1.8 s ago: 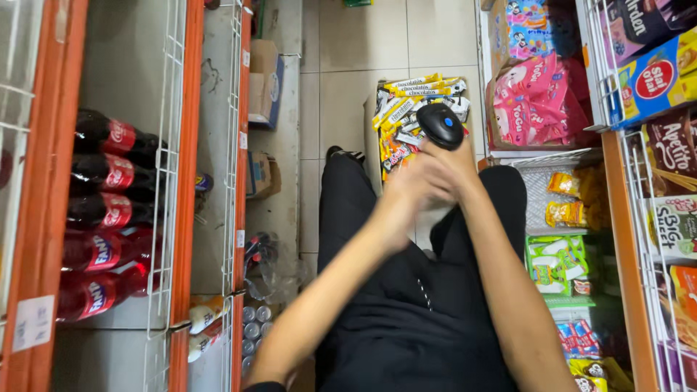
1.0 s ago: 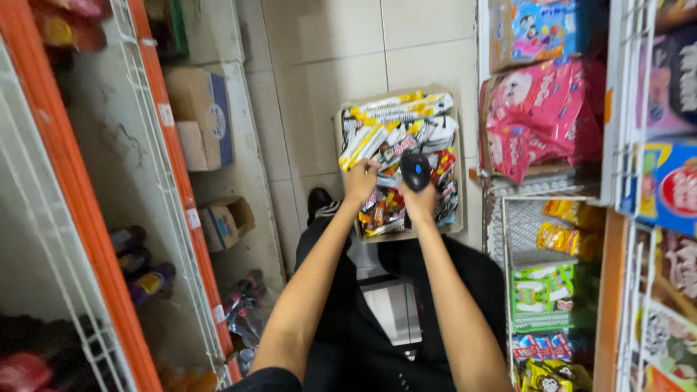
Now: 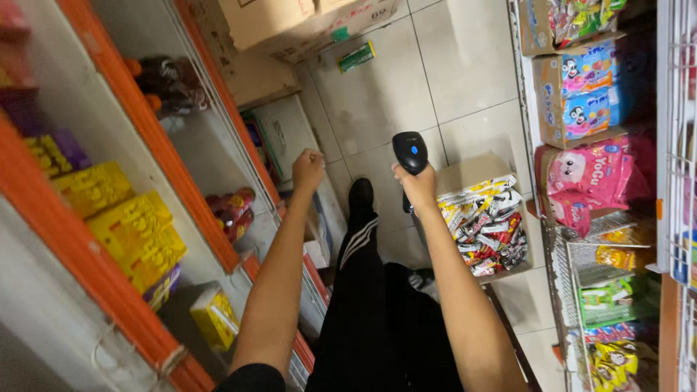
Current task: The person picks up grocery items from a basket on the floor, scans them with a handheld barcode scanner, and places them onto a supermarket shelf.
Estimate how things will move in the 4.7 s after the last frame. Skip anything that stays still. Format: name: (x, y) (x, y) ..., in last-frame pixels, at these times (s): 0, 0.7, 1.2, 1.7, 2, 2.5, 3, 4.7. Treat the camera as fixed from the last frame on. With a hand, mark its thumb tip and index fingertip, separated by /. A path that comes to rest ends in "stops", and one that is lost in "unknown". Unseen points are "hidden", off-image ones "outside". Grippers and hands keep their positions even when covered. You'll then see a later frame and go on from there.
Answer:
black handheld barcode scanner: (411, 155) (390, 142) (381, 135) (386, 148) (400, 137) (471, 150) (543, 254) hidden
green and yellow snack packet: (356, 57) (356, 57) (346, 85) (337, 112) (347, 119) (448, 112) outside outside
left hand: (321, 154)/(320, 156) (346, 164)/(338, 141) (312, 133)/(304, 123) (341, 167)/(336, 165) (334, 161)/(322, 161) (427, 163)/(423, 156) (511, 205)/(525, 179) (575, 336)/(613, 314)
right hand: (396, 167)/(400, 169) (383, 142)/(392, 137) (377, 146)/(381, 139) (379, 166)/(381, 167) (396, 151)/(398, 153) (455, 165)/(455, 166) (523, 263)/(538, 259) unknown

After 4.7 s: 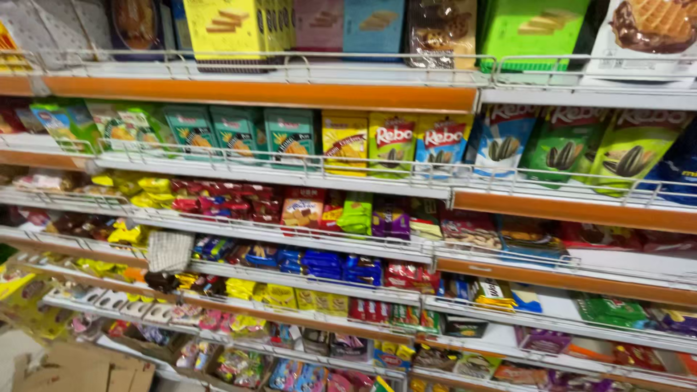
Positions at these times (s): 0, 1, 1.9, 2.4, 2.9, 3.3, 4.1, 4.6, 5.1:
black handheld barcode scanner: hidden outside (443, 348) (452, 368) (431, 368) outside outside outside outside
green and yellow snack packet: (382, 385) (422, 380) (408, 344) (391, 305) hidden hidden hidden hidden hidden
left hand: (366, 388)/(353, 356) outside/(414, 375) (405, 346)/(404, 333) (390, 308)/(380, 295) outside outside outside outside outside

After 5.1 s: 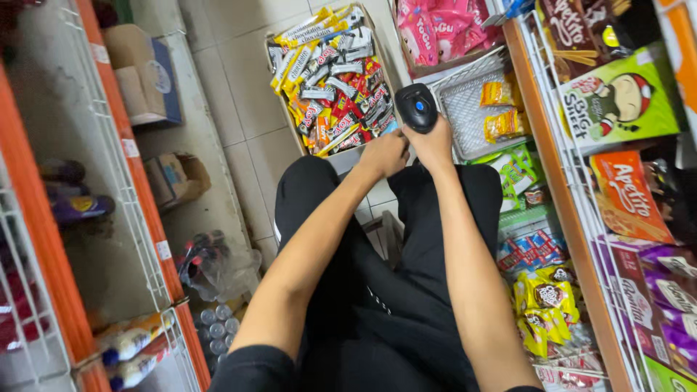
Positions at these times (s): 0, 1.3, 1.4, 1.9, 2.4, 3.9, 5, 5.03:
black handheld barcode scanner: (416, 109) (389, 137) (388, 140) (381, 133) (383, 136) (372, 140) (521, 198) (534, 216)
left hand: (405, 154)/(405, 146) (360, 186)/(360, 181) (359, 188)/(359, 183) (370, 198)/(359, 184) (379, 138)/(377, 131) (382, 152)/(377, 145) (418, 140)/(467, 144) (429, 141)/(481, 151)
right hand: (404, 127)/(412, 115) (391, 148)/(396, 137) (391, 150)/(395, 140) (384, 145)/(388, 133) (385, 151)/(392, 139) (371, 151)/(378, 138) (495, 217)/(505, 201) (507, 234)/(518, 217)

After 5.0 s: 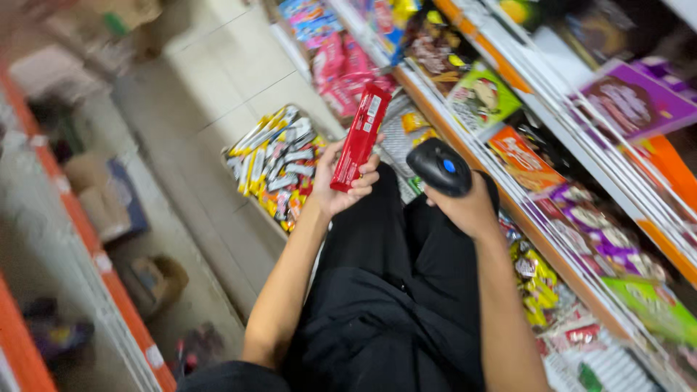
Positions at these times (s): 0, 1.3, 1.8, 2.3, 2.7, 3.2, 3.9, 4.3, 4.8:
black handheld barcode scanner: (440, 168) outside outside outside (682, 306) (380, 188) (387, 192) (381, 196) (386, 205)
red Ritz cracker packet: (360, 137) outside outside outside hidden hidden hidden hidden hidden
left hand: (345, 145)/(385, 138) outside outside outside (559, 229)/(572, 227) (335, 223)/(337, 220) (350, 214)/(342, 211) (346, 213)/(343, 213) (333, 225)/(334, 218)
right hand: (427, 188)/(431, 173) outside outside outside (632, 291)/(648, 285) (367, 194)/(370, 191) (373, 201)/(377, 197) (370, 207)/(372, 202) (376, 214)/(378, 211)

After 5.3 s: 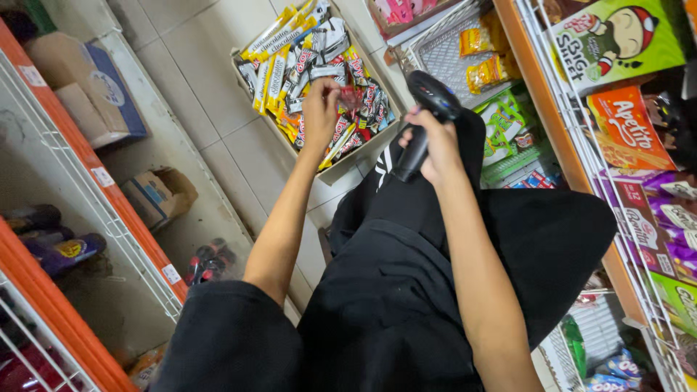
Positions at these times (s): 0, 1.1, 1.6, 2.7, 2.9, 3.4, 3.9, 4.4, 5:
black handheld barcode scanner: (431, 102) (643, 322) outside outside outside (460, 136) (377, 119) (373, 121) (371, 121)
red Ritz cracker packet: (346, 98) (675, 326) outside outside outside hidden hidden hidden hidden
left hand: (337, 91)/(336, 90) (617, 293)/(614, 289) outside outside outside (366, 129)/(371, 129) (328, 153)/(326, 144) (333, 143)/(326, 143) (335, 145)/(329, 145)
right hand: (412, 115)/(414, 112) (631, 313)/(635, 294) outside (693, 372)/outside (668, 345)/(678, 339) (432, 150)/(435, 144) (360, 130)/(363, 131) stops

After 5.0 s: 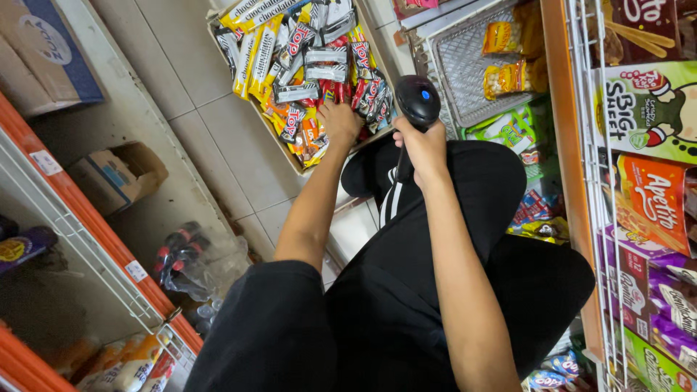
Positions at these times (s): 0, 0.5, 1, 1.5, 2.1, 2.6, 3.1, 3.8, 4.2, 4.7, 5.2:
black handheld barcode scanner: (416, 105) (421, 106) (565, 146) (662, 346) outside outside outside outside outside outside outside
red Ritz cracker packet: (335, 94) (340, 96) (651, 272) outside outside outside outside outside outside outside outside
left hand: (351, 115)/(344, 114) (359, 94)/(359, 95) (456, 196)/(459, 170) (642, 317)/(654, 264) (683, 372)/(674, 368) outside outside outside outside outside outside
right hand: (397, 120)/(397, 120) (399, 123)/(403, 120) (546, 151)/(514, 126) (616, 341)/(636, 322) outside outside outside outside outside outside outside

